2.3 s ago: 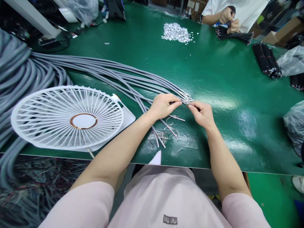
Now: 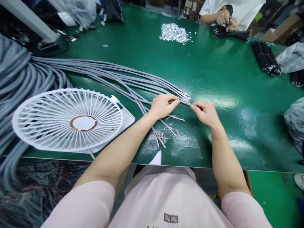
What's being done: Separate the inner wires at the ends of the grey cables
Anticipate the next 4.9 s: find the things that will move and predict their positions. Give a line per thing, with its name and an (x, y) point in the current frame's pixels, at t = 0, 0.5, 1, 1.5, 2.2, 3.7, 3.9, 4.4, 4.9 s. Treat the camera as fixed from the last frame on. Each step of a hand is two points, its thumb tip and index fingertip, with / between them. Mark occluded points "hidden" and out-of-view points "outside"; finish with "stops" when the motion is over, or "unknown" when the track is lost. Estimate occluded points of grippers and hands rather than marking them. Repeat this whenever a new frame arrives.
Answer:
left hand: (179, 100)/(179, 103) (178, 101)/(180, 103) (177, 102)/(177, 101) (177, 102)/(171, 111) (179, 102)/(175, 105) (179, 101)/(176, 103) (180, 101)/(178, 100) (183, 105)/(186, 105) (184, 106)/(184, 109)
right hand: (192, 107)/(192, 113) (189, 106)/(189, 111) (185, 111)/(182, 114) (199, 101)/(194, 103) (195, 107)/(191, 107) (184, 110)/(180, 112) (185, 110)/(182, 111) (190, 104)/(187, 105) (188, 107)/(183, 100)

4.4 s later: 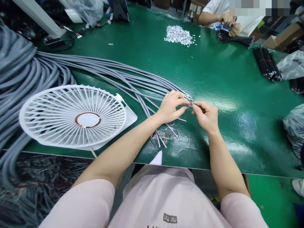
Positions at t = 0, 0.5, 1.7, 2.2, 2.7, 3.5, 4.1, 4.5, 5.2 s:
grey cable with stripped end: (186, 104) (187, 105) (182, 105) (182, 101) (180, 97) (181, 96) (180, 97) (181, 99) (181, 99)
left hand: (186, 106)/(188, 107) (187, 108)/(186, 110) (177, 100)/(178, 102) (179, 99)/(178, 101) (178, 97)/(178, 98) (179, 97)/(179, 97) (179, 98)/(179, 98) (180, 100)/(179, 100) (180, 101)/(179, 103)
right hand: (193, 106)/(189, 107) (191, 109)/(186, 102) (190, 109)/(193, 114) (206, 100)/(200, 95) (188, 107)/(183, 108) (187, 105)/(183, 106) (185, 106)/(182, 107) (184, 105)/(182, 106) (185, 106)/(182, 110)

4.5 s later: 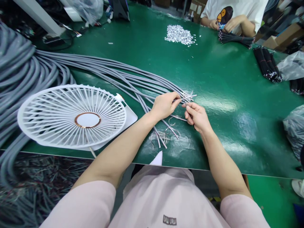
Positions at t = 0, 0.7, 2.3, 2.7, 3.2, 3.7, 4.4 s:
right hand: (185, 106)/(183, 107) (186, 106)/(182, 110) (208, 99)/(200, 101) (195, 107)/(190, 106) (191, 108)/(186, 107) (188, 107)/(188, 108) (191, 107)/(191, 107)

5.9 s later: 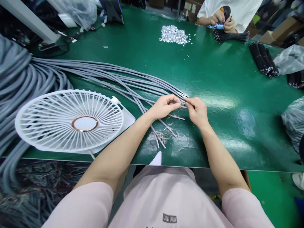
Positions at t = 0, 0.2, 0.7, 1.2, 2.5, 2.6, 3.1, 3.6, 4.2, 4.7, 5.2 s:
grey cable with stripped end: (181, 104) (181, 104) (182, 105) (182, 105) (181, 106) (181, 106) (181, 105) (182, 106) (180, 107) (175, 101) (174, 93)
left hand: (182, 106)/(180, 106) (182, 106)/(181, 106) (182, 105)/(182, 105) (182, 105)/(182, 105) (182, 108)/(183, 107) (182, 109)/(183, 108) (181, 109)/(182, 106) (183, 108)/(180, 111) (180, 107)/(180, 110) (173, 103)/(173, 100) (169, 96)/(170, 91)
right hand: (187, 103)/(182, 100) (191, 106)/(185, 102) (191, 109)/(184, 106) (191, 108)/(184, 106) (187, 108)/(181, 106) (188, 106)/(182, 104) (190, 109)/(184, 108) (188, 105)/(184, 104) (180, 110)/(181, 113) (184, 96)/(187, 102) (176, 103)/(180, 109)

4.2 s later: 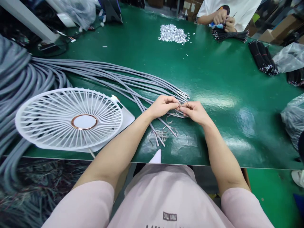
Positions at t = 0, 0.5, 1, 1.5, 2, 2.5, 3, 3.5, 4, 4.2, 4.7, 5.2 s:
grey cable with stripped end: (179, 106) (174, 100) (172, 92) (176, 96) (177, 99) stops
left hand: (179, 106)/(180, 108) (172, 102)/(172, 99) (168, 95)/(169, 90) (174, 98)/(174, 97) (175, 100)/(176, 100) (176, 101)/(176, 101) (175, 101)/(176, 100) (175, 100)/(177, 101) (176, 99)/(178, 99) (176, 98)/(178, 97) (177, 101)/(179, 101) (178, 96)/(174, 107)
right hand: (179, 109)/(180, 111) (183, 95)/(186, 101) (175, 101)/(179, 108) (196, 98)/(191, 94) (188, 102)/(183, 101) (185, 103)/(181, 102) (185, 103)/(181, 102) (183, 103)/(181, 102) (182, 101)/(184, 102) (184, 101)/(185, 100) (183, 104)/(184, 103) (183, 104)/(183, 105)

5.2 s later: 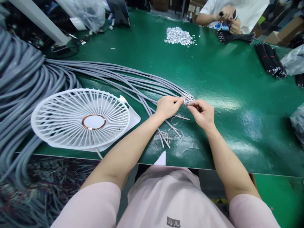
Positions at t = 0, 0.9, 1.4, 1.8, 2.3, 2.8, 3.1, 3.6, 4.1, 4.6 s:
grey cable with stripped end: (184, 101) (180, 101) (182, 102) (181, 97) (180, 108) (179, 111) (181, 110) stops
left hand: (185, 98)/(179, 109) (181, 95)/(181, 101) (181, 102)/(179, 104) (180, 97)/(176, 103) (179, 110)/(177, 112) (178, 110)/(175, 115) (179, 110)/(177, 112) (180, 110)/(178, 111) (179, 111)/(181, 108) (179, 107)/(180, 105)
right hand: (189, 106)/(189, 107) (183, 111)/(180, 106) (186, 107)/(185, 109) (192, 105)/(192, 109) (181, 110)/(182, 107) (194, 110)/(195, 117) (205, 103)/(197, 99) (192, 110)/(186, 107) (195, 104)/(191, 104) (177, 114)/(178, 106)

